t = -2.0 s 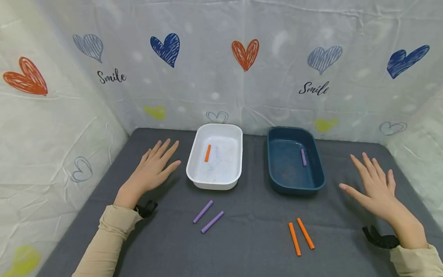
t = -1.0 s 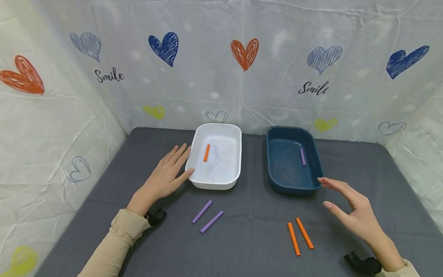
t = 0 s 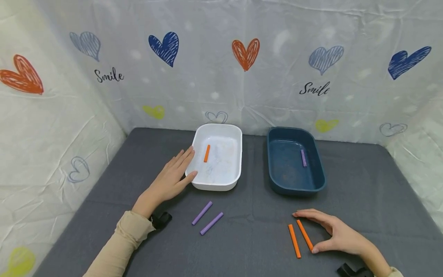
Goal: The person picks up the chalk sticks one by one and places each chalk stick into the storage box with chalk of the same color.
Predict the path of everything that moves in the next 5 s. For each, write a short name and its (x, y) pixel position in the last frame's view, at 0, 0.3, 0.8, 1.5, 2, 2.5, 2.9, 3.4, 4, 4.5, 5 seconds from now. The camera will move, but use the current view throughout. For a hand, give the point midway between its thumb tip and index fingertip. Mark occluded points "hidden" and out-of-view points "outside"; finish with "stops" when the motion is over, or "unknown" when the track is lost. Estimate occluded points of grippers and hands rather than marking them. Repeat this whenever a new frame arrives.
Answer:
orange chalk stick: (305, 235) (305, 235) (305, 234) (305, 227) (299, 222) (293, 204) (283, 183) (269, 164) (248, 148) (234, 143) (226, 143)
right hand: (289, 225) (288, 228) (287, 226) (286, 220) (280, 216) (276, 199) (266, 181) (253, 163) (233, 146) (219, 141) (212, 141)

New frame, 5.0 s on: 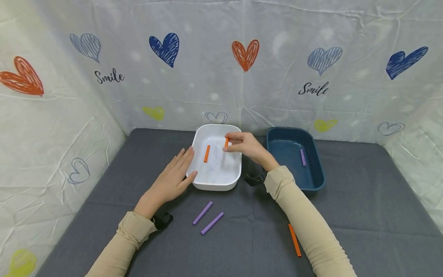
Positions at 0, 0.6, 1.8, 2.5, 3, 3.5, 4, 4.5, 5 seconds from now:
orange chalk stick: (226, 143) (227, 134) (221, 143) (221, 154) stops
right hand: (212, 142) (213, 133) (205, 141) (204, 154) stops

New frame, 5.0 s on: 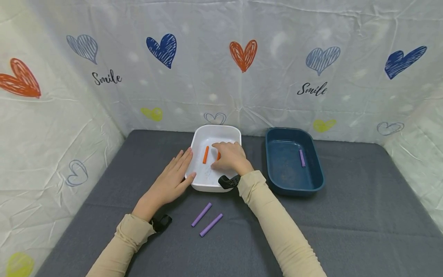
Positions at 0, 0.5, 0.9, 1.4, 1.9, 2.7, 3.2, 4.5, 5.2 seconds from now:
right hand: (200, 155) (200, 149) (199, 146) (200, 140) (215, 141) (263, 165) (276, 193) (272, 232) (273, 230)

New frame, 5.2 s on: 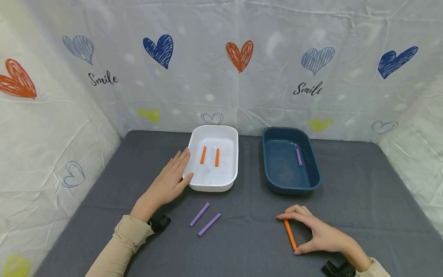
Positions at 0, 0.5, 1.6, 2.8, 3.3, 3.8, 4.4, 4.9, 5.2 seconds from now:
orange chalk stick: (290, 235) (290, 232) (280, 224) (263, 198) (256, 186) (248, 176) (238, 166) (231, 162) (230, 158)
right hand: (271, 229) (271, 227) (261, 219) (245, 195) (237, 184) (231, 174) (221, 164) (216, 161) (215, 158)

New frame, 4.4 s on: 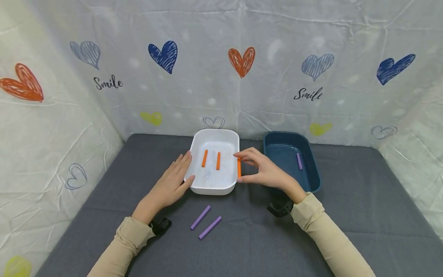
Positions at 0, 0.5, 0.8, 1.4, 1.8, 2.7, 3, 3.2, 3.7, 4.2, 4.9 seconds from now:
orange chalk stick: (239, 168) (233, 165) (232, 161) (229, 153) (228, 153) hidden hidden hidden hidden hidden (232, 164)
right hand: (223, 166) (217, 164) (216, 161) (213, 153) (211, 153) (212, 158) (215, 162) (216, 163) (216, 163) (215, 164) (206, 155)

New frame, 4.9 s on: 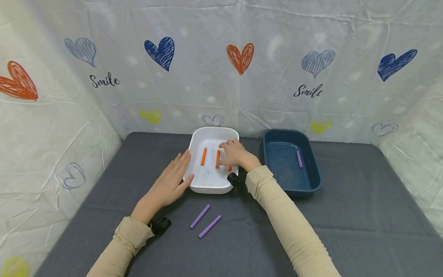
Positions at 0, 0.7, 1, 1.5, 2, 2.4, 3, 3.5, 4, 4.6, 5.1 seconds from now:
right hand: (206, 153) (204, 144) (205, 146) (209, 152) (213, 159) (217, 162) (245, 160) (282, 165) (298, 177) (297, 180) (295, 181)

